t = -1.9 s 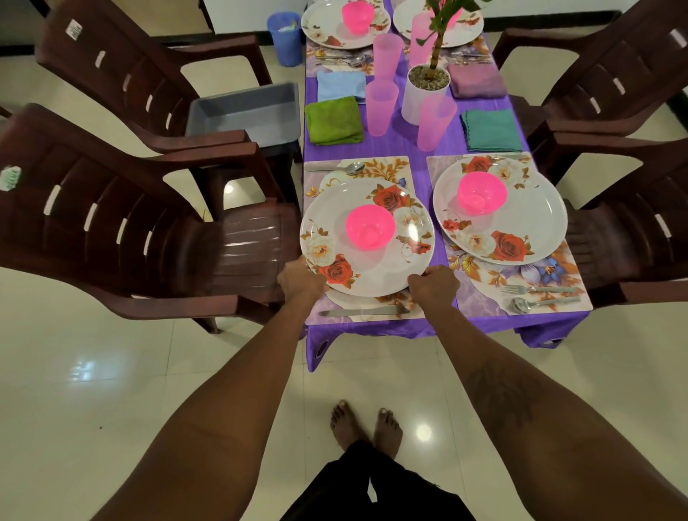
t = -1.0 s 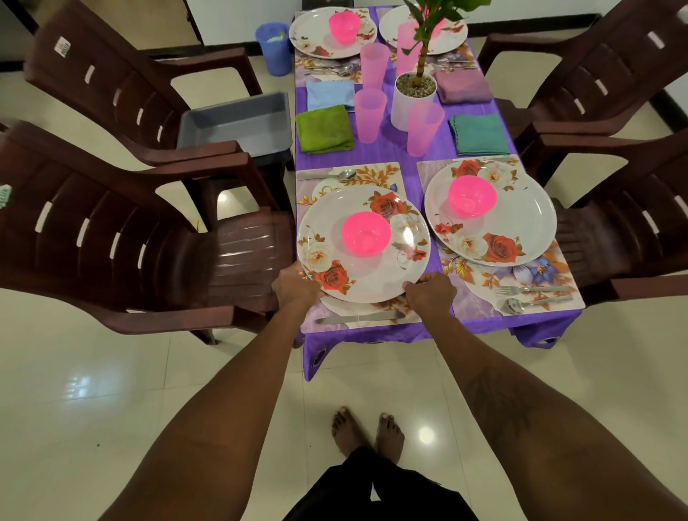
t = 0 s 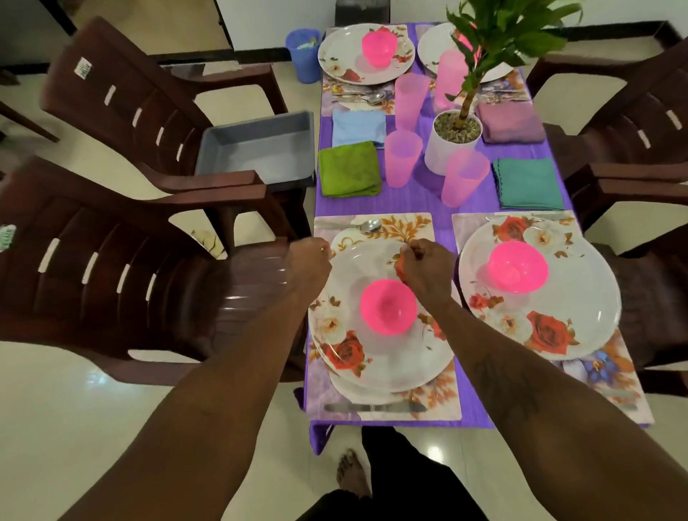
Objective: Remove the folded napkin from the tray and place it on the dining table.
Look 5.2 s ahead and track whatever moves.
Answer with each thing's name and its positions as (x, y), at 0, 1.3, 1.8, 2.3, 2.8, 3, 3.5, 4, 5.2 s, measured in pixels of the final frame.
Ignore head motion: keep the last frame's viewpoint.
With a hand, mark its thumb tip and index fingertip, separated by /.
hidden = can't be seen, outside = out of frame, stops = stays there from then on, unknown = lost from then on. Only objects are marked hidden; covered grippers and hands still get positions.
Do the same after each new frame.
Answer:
pink plastic tumbler: (401, 158) (401, 158) (401, 158) (401, 158) (401, 158) (401, 158) (401, 158) (401, 158) (430, 199)
left hand: (321, 253)/(327, 255) (341, 233)/(340, 238) (337, 235)/(338, 233) (310, 220)/(315, 218) (326, 228)/(329, 230) (331, 226)/(332, 230) (334, 233)/(336, 226) (316, 215)/(319, 214) (349, 229)/(353, 226)
right hand: (408, 247)/(403, 254) (380, 227)/(380, 226) (378, 227)/(379, 227) (381, 216)/(379, 216) (373, 220)/(377, 219) (375, 225)/(380, 229) (381, 229)/(382, 229) (391, 190)/(397, 182) (424, 204)/(430, 203)

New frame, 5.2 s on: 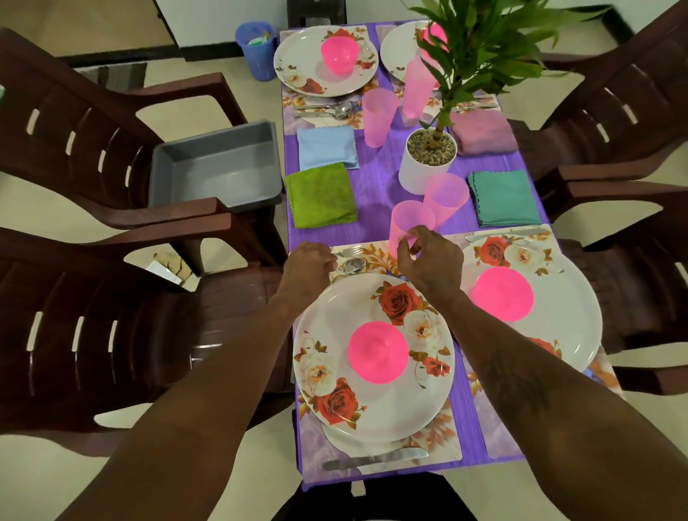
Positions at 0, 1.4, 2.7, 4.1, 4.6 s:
folded green napkin: (321, 196) (320, 195) (326, 212) stops
left hand: (328, 267)/(332, 264) (293, 232)/(302, 232) (304, 249)/(309, 234) (306, 318)/(299, 281) (249, 436)/(241, 387)
right hand: (405, 239)/(411, 236) (351, 214)/(355, 223) (355, 243)/(359, 237) (314, 327)/(336, 287) (259, 435)/(281, 385)

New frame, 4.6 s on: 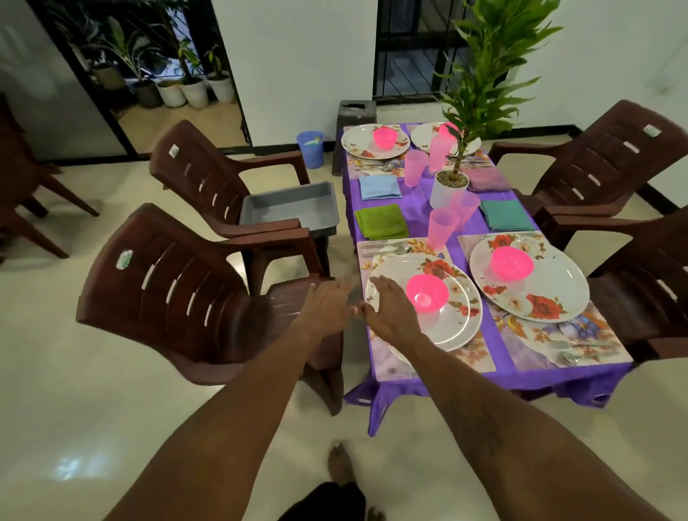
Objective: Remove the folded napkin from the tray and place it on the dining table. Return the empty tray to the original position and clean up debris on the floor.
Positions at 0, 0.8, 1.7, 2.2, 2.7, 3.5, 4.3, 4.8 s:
gray plastic tray: (290, 209) (290, 209) (290, 209) (290, 209) (290, 209) (290, 209) (287, 210) (282, 193)
left hand: (354, 308)/(346, 285) (148, 301)/(151, 274) (125, 200)/(137, 186) (140, 149)/(153, 143) (192, 137)/(206, 131) (250, 139)/(260, 141) (270, 184)/(274, 187) unknown
right hand: (361, 307)/(373, 282) (169, 301)/(189, 282) (151, 201)/(165, 200) (163, 157)/(177, 158) (209, 151)/(220, 158) (253, 157)/(258, 167) (251, 199)/(248, 208) unknown

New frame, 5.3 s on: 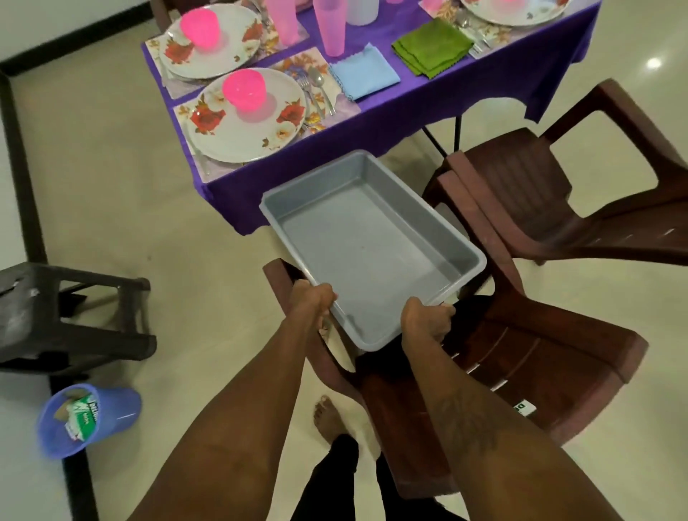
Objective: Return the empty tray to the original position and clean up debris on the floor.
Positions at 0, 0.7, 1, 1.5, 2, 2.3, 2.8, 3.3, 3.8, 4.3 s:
gray plastic tray: (371, 247) (250, 236) (143, 251) (14, 255) outside outside (7, 285) (3, 285) stops
left hand: (332, 298)/(322, 295) (169, 329)/(157, 315) (42, 348)/(34, 337) outside outside outside outside outside outside (15, 300)/(15, 297)
right hand: (413, 305)/(434, 307) (291, 288)/(318, 291) (155, 314)/(177, 317) outside/(27, 300) outside outside outside outside outside (35, 299)/(65, 302)

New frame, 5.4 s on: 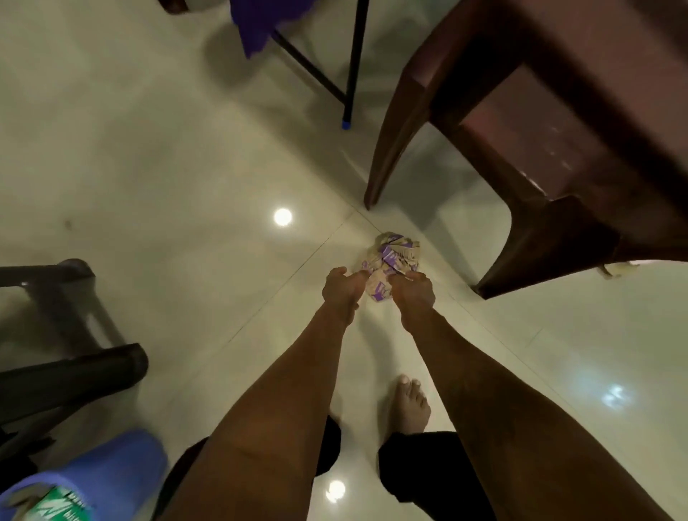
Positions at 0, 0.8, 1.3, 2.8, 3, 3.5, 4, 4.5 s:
crumpled brown and purple paper: (389, 264) (389, 279) (382, 282) outside outside outside outside outside
left hand: (368, 271)/(347, 272) (375, 277)/(372, 286) (385, 288)/(378, 295) outside outside outside outside outside
right hand: (390, 273)/(401, 274) (384, 289)/(393, 295) (383, 284)/(395, 285) outside outside outside outside outside

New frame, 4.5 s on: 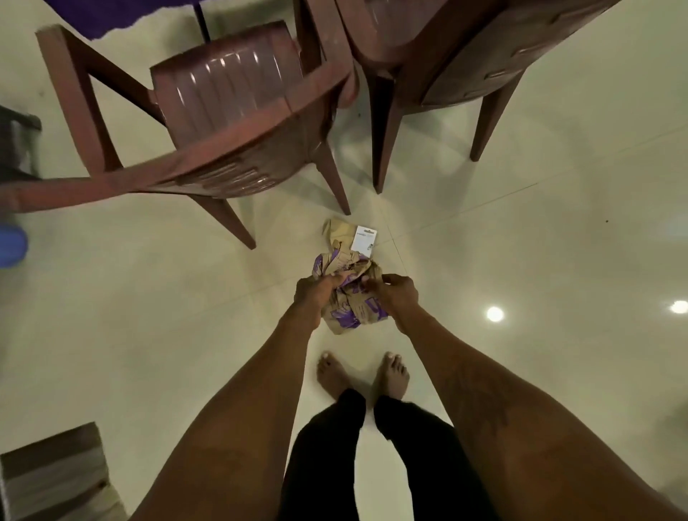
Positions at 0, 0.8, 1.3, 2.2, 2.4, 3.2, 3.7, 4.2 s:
crumpled brown and purple paper: (349, 292) (352, 256) (347, 278) (40, 378) outside outside outside outside
brown paper with white card: (350, 237) (355, 234) (350, 244) (9, 322) outside outside outside outside
left hand: (350, 273)/(336, 279) (352, 255)/(342, 257) (343, 269)/(318, 272) (13, 382)/(41, 369) outside outside outside outside
right hand: (364, 273)/(371, 281) (355, 256)/(365, 254) (357, 282)/(356, 276) (29, 385)/(56, 356) outside outside outside outside

